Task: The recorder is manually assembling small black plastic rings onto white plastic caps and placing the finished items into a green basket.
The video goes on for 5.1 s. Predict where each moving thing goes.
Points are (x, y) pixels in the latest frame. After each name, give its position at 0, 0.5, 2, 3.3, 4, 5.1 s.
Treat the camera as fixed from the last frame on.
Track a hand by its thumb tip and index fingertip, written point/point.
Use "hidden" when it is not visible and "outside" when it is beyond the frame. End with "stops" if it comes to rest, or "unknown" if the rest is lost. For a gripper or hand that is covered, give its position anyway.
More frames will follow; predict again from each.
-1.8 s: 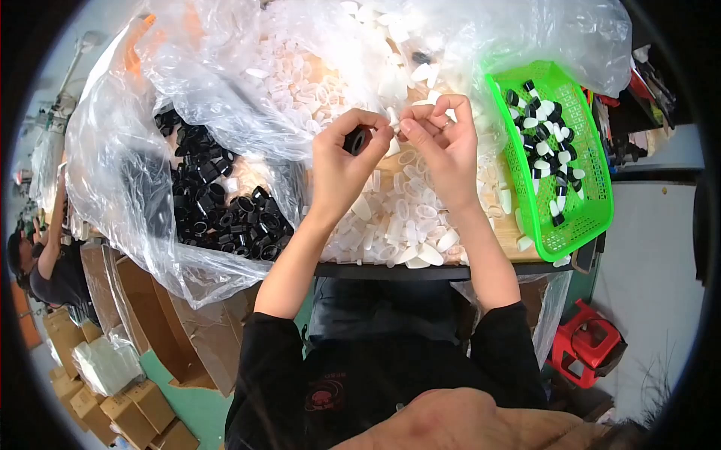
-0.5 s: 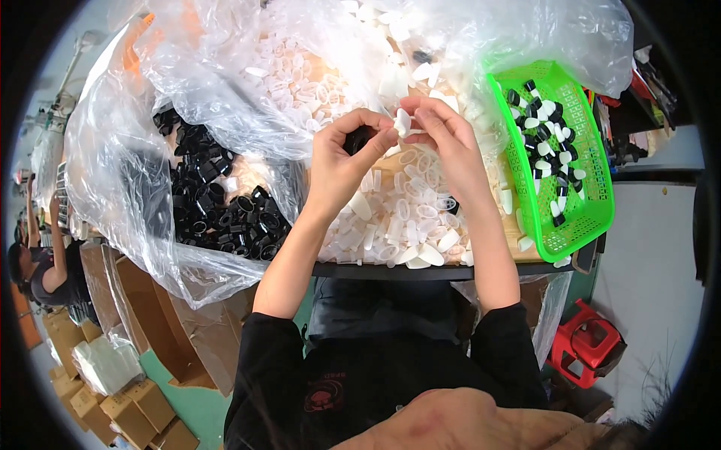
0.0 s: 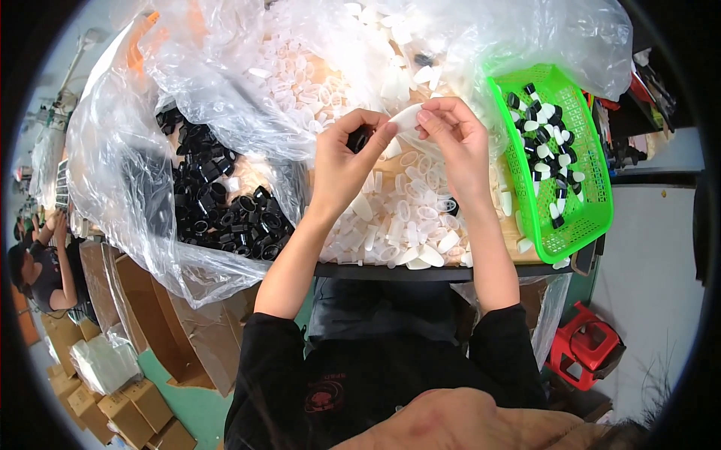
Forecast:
white plastic cap: (406, 118) (398, 121) (387, 122) (392, 135) (394, 129) (399, 125)
left hand: (387, 126)/(392, 132) (399, 134)/(392, 132) (380, 131)/(374, 129) (385, 135)/(386, 140) (383, 135)/(382, 128) (389, 135)/(387, 130)
right hand: (420, 116)/(420, 108) (417, 118)/(420, 110) (396, 132)/(390, 133) (407, 141)/(400, 131) (402, 127)/(401, 122) (407, 124)/(397, 121)

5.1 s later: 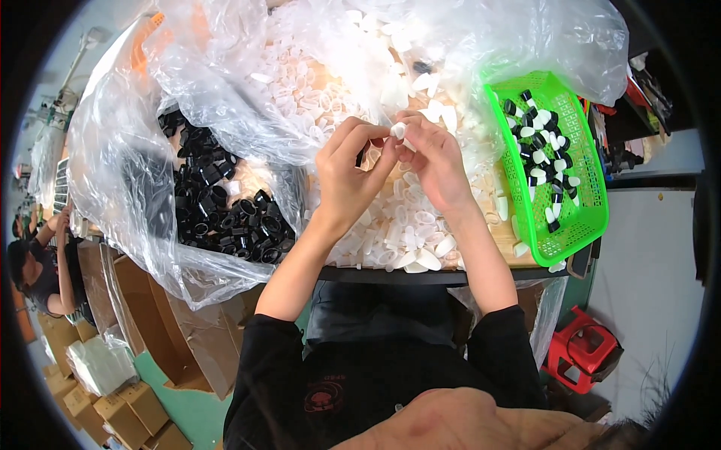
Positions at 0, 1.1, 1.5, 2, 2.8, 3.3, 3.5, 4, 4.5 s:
black plastic ring: (360, 155) (356, 145) (356, 150) (348, 141) (358, 158) (336, 145) (348, 148) (350, 141) (354, 141)
white plastic cap: (399, 132) (421, 118) (399, 129) (398, 131) (401, 138) (410, 131) (404, 132) (400, 131) (404, 136)
left hand: (389, 141)/(387, 136) (389, 133)/(390, 136) (392, 135)/(383, 133) (381, 133)/(379, 137) (390, 141)/(390, 135) (364, 133)/(362, 128) (383, 139)/(380, 133) (382, 128)/(382, 134) (381, 126)/(385, 133)
right hand: (407, 131)/(397, 127) (430, 121)/(421, 116) (411, 129)/(409, 125) (432, 116)/(416, 108) (408, 132)/(407, 116) (426, 125)/(424, 102) (419, 128)/(419, 106) (413, 130)/(421, 107) (412, 125)/(408, 119)

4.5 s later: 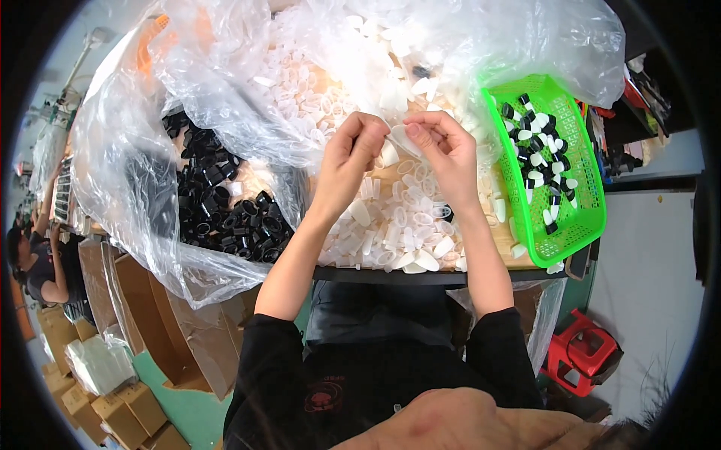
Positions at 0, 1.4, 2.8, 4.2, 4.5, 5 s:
black plastic ring: (354, 144) (379, 122) (394, 126) (377, 124) (356, 112) (380, 125)
white plastic cap: (402, 138) (397, 138) (406, 125) (378, 128) (356, 114) (380, 127)
left hand: (380, 129)/(384, 136) (361, 124)/(370, 111) (381, 130)/(386, 134) (381, 133)/(378, 112) (360, 121)/(354, 98) (383, 138)/(378, 113)
right hand: (409, 128)/(405, 122) (393, 142)/(403, 128) (396, 137)/(409, 119) (409, 126)/(398, 130) (410, 148)/(407, 141) (410, 143)/(402, 128)

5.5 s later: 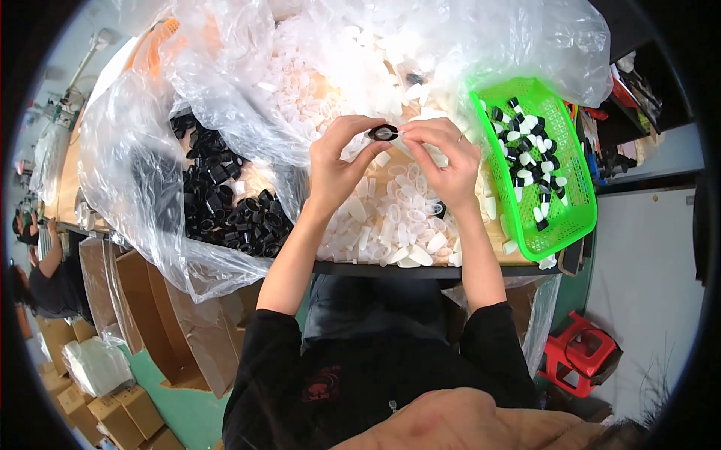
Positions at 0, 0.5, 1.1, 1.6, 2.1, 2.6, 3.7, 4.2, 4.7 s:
black plastic ring: (383, 133) (385, 140) (372, 124) (254, 97) (318, 102) hidden (540, 129) hidden hidden
white plastic cap: (383, 134) (378, 130) (372, 125) (254, 100) (319, 103) hidden hidden hidden hidden
black plastic ring: hidden hidden hidden hidden hidden hidden hidden (291, 110) (383, 123)
left hand: (387, 146)/(381, 123) (386, 150)/(388, 127) (376, 137)/(372, 114) (263, 102)/(251, 92) (322, 109)/(310, 94) (354, 127)/(354, 116) (235, 157)/(231, 151) (289, 121)/(281, 102) (370, 121)/(382, 111)
right hand: (408, 141)/(410, 135) (408, 148)/(393, 139) (430, 128)/(424, 121) (356, 126)/(344, 126) (354, 124)/(348, 120) (372, 133)/(359, 126) (535, 114)/(542, 109) (442, 117)/(441, 109) (404, 125)/(415, 117)

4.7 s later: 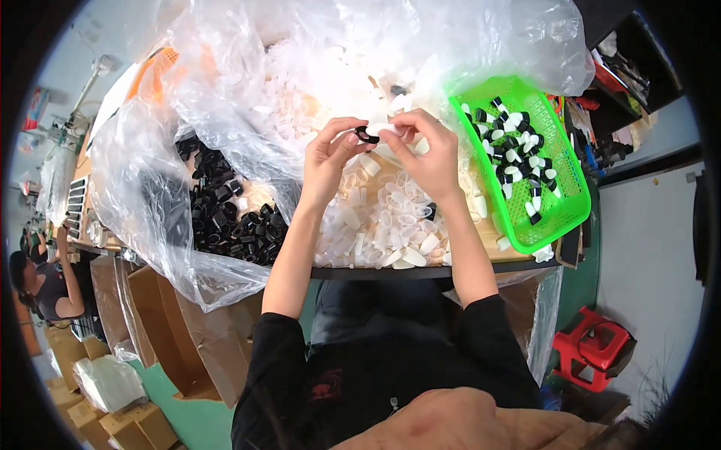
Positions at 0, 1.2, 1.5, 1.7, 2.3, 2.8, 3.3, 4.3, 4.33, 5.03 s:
black plastic ring: (366, 135) (365, 134) (365, 136) (365, 135) (365, 136) (372, 129) (370, 128) (384, 127) (384, 127) (367, 137)
white plastic cap: (384, 130) (375, 136) (376, 137) (376, 137) (380, 140) (382, 128) (361, 135) (369, 136) (369, 136) (371, 144)
left hand: (354, 135)/(365, 124) (357, 138)/(360, 124) (355, 139)/(361, 129) (356, 138)/(361, 130) (356, 137)/(359, 136) (353, 135)/(355, 133) (363, 141)/(364, 135) stops
right hand: (383, 135)/(393, 126) (374, 139)/(383, 133) (375, 141)/(382, 133) (373, 141)/(380, 132) (364, 143)/(385, 122) (372, 139)/(393, 125) (374, 142)/(382, 130) (386, 135)/(382, 126) (387, 134)/(382, 126) (377, 137)/(373, 134)

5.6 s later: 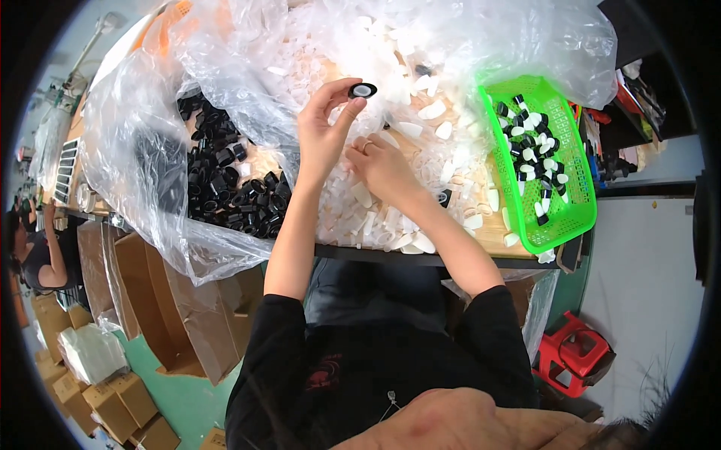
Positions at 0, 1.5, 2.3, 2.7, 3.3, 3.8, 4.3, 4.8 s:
black plastic ring: (362, 90) (389, 112) (355, 89) (367, 97) (386, 113) (397, 108) hidden hidden
white plastic cap: (362, 91) (389, 114) (355, 91) (367, 99) (380, 106) (392, 113) hidden hidden
left hand: (362, 101)/(357, 83) (389, 124)/(389, 102) (357, 101)/(350, 85) (366, 109)/(364, 92) (382, 116)/(385, 105) (372, 117)/(376, 102) (243, 150)/(237, 141) (357, 85)/(361, 78)
right hand: (353, 164)/(352, 159) (402, 113)/(401, 103) (399, 149)/(396, 143) (394, 132)/(390, 125) (391, 118)/(388, 107) (414, 106)/(414, 98) (469, 100)/(470, 89) (395, 131)/(391, 127)

